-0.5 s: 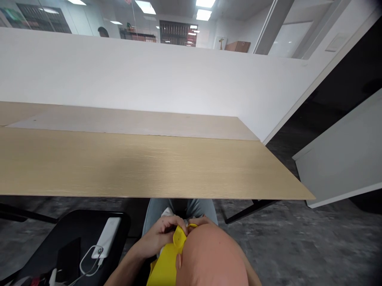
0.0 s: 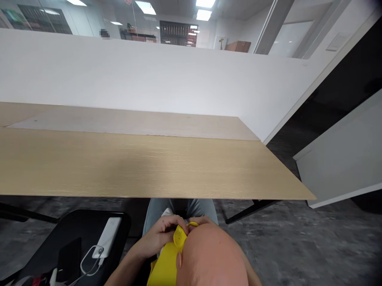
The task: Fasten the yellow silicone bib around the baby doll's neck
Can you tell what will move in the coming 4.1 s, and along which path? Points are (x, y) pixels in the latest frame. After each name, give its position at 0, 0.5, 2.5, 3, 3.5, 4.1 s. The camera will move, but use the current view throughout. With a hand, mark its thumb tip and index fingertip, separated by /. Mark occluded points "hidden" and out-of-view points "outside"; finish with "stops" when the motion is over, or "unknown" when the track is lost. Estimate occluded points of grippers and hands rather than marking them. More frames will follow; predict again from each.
baby doll: (210, 262) (205, 260) hidden (194, 213) (201, 154) (191, 129)
yellow silicone bib with orange pocket: (167, 265) (163, 269) hidden (199, 246) (201, 188) (195, 158)
left hand: (185, 238)/(189, 234) (179, 233)/(184, 234) unknown

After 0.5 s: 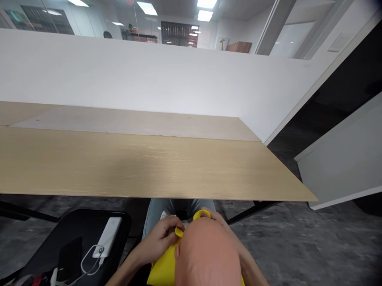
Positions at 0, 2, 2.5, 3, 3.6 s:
baby doll: (206, 261) hidden (195, 214) (202, 155) (192, 129)
yellow silicone bib with orange pocket: (164, 269) hidden (200, 246) (202, 188) (196, 158)

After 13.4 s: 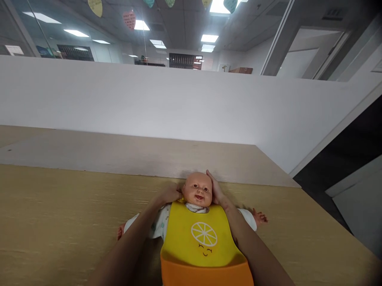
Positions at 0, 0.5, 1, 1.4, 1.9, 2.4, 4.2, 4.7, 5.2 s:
yellow silicone bib with orange pocket: (204, 245) (202, 245) (202, 243) (200, 256) hidden hidden hidden hidden hidden
left hand: (181, 199)/(184, 198) (181, 198)/(186, 195) (183, 196)/(175, 203) (183, 203)/(182, 209) unknown
right hand: (205, 171)/(191, 179) (205, 171)/(196, 177) (211, 187)/(210, 195) (217, 205)/(216, 211) unknown

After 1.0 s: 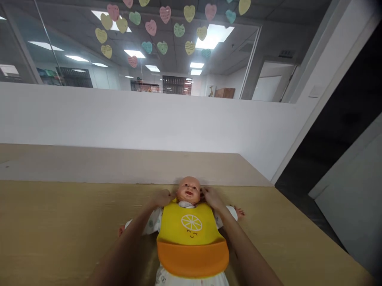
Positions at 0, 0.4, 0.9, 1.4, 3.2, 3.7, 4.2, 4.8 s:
baby doll: (189, 199) (188, 202) outside hidden hidden hidden hidden hidden
yellow silicone bib with orange pocket: (192, 236) (189, 244) outside hidden outside outside outside outside
left hand: (175, 197)/(168, 203) (175, 200)/(174, 206) outside unknown
right hand: (199, 189)/(198, 196) (203, 201)/(202, 207) outside outside outside outside outside outside

